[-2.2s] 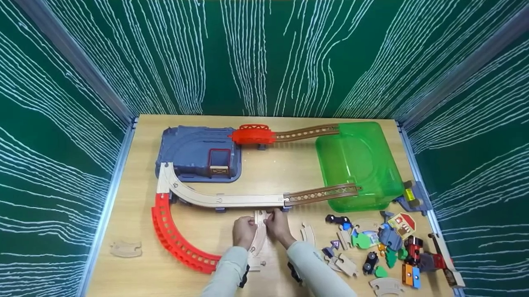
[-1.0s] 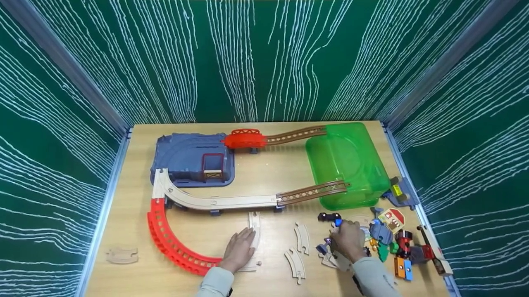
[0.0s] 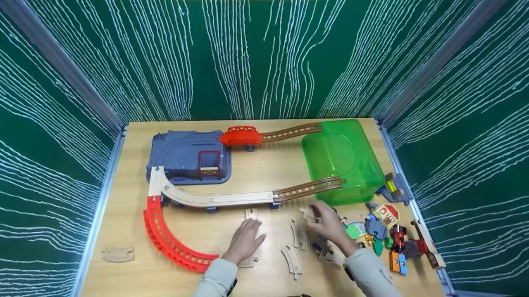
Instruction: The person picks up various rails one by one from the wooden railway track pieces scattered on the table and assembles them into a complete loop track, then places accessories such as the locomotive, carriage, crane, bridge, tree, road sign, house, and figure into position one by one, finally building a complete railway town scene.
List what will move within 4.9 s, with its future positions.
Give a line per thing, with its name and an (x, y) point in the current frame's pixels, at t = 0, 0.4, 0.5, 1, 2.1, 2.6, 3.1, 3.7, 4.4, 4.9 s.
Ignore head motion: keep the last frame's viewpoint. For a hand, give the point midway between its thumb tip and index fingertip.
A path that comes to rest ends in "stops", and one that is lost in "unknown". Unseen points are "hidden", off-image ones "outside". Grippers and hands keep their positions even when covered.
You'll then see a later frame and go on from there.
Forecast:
short straight wooden track piece: (308, 214) (276, 223) (274, 221) (261, 226) (251, 208) stops
left hand: (274, 226) (283, 217) (278, 222) (267, 229) (257, 207) (257, 206) (257, 206) (255, 207) (248, 233) (253, 241)
right hand: (317, 212) (286, 220) (283, 218) (276, 223) (267, 206) (267, 204) (265, 205) (269, 208) (325, 214) (343, 223)

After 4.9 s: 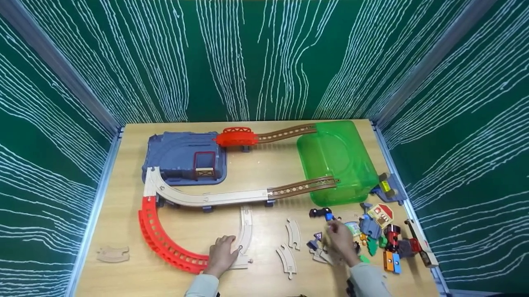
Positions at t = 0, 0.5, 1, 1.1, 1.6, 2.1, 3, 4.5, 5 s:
curved wooden track piece: (293, 233) (291, 233) (284, 215) (277, 209) (257, 179) (247, 168) (246, 183) stops
left hand: (248, 241) (250, 243) (268, 222) (276, 211) (261, 184) (253, 172) (250, 192) unknown
right hand: (337, 223) (303, 226) (294, 206) (289, 199) (270, 173) (258, 157) (257, 174) stops

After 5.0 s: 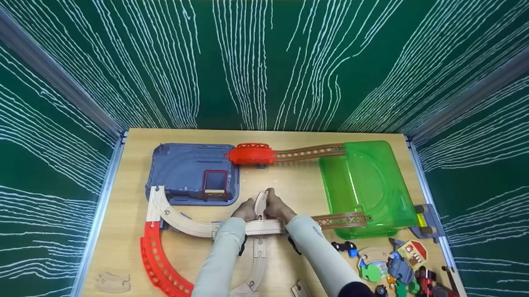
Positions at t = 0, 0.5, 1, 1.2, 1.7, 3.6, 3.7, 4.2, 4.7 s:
curved wooden track piece: (260, 204) (261, 203) (260, 204) (260, 204) (260, 201) (261, 197) stops
right hand: (276, 201) (276, 202) (275, 202) (274, 201) (274, 198) (275, 192) stops

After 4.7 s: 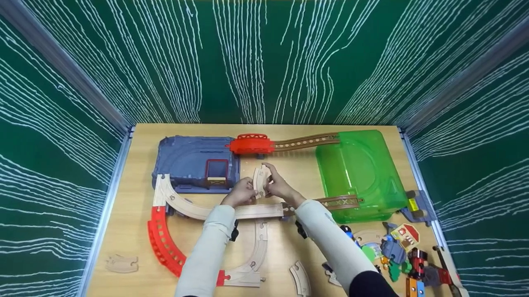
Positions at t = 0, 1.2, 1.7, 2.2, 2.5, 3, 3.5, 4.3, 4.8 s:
curved wooden track piece: (260, 181) (273, 216) (275, 235) (275, 242) (275, 236) (270, 235) (270, 218) (261, 184) (260, 183)
left hand: (268, 189) (280, 224) (282, 241) (281, 249) (278, 238) (281, 229) (275, 214) (266, 179) (266, 181)
right hand: (275, 175) (288, 210) (292, 226) (291, 233) (291, 232) (289, 233) (295, 200) (278, 182) (276, 182)

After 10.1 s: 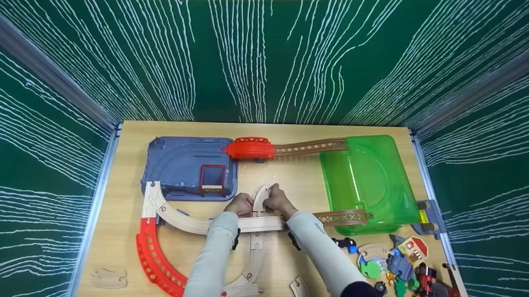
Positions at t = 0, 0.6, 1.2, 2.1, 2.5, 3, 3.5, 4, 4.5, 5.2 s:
curved wooden track piece: (299, 287) (299, 287) (299, 287) (299, 287) (299, 287) (297, 279) (293, 250) (285, 208) (270, 186) (270, 187)
left hand: (264, 207) (263, 209) (259, 202) (249, 260) (260, 282) (272, 289) (295, 270) (287, 225) (279, 194) (274, 189)
right hand: (279, 197) (279, 197) (283, 191) (372, 224) (354, 276) (314, 294) (309, 264) (313, 213) (288, 191) (285, 184)

